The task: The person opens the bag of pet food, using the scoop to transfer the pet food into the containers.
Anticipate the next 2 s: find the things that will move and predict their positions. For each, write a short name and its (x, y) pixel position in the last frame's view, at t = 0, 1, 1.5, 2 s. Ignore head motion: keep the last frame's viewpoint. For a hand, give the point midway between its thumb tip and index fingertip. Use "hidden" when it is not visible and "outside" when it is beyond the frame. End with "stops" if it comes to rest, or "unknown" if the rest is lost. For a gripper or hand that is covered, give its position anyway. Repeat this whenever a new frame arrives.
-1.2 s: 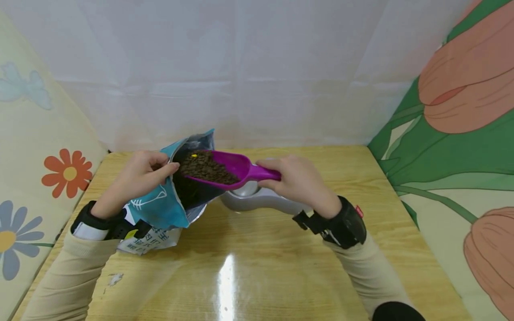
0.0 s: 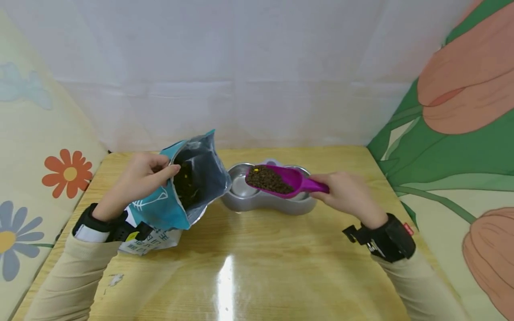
purple plastic scoop: (285, 182) (269, 171) (261, 168) (270, 166)
right hand: (319, 188) (297, 169) (285, 161) (303, 162)

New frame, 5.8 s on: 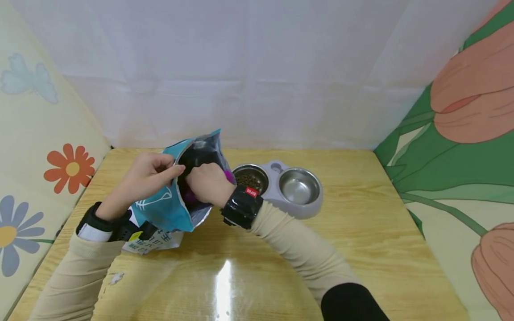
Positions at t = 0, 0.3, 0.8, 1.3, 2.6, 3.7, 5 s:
purple plastic scoop: (191, 194) (190, 194) (193, 192) (204, 185) (234, 172) (316, 183) (324, 176)
right hand: (205, 186) (203, 187) (210, 189) (231, 187) (273, 179) (354, 195) (353, 176)

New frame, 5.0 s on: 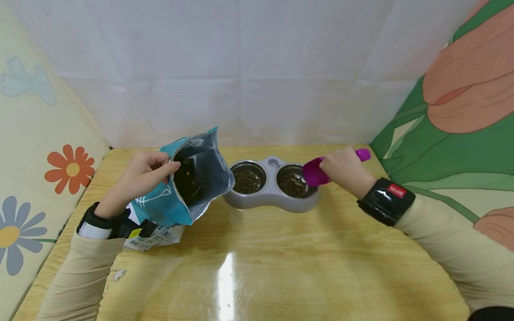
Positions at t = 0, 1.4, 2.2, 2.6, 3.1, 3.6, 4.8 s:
purple plastic scoop: (319, 170) (323, 180) (338, 184) (339, 190) (336, 191) stops
right hand: (348, 169) (348, 197) (357, 206) (356, 211) (356, 211) (341, 196) (242, 182)

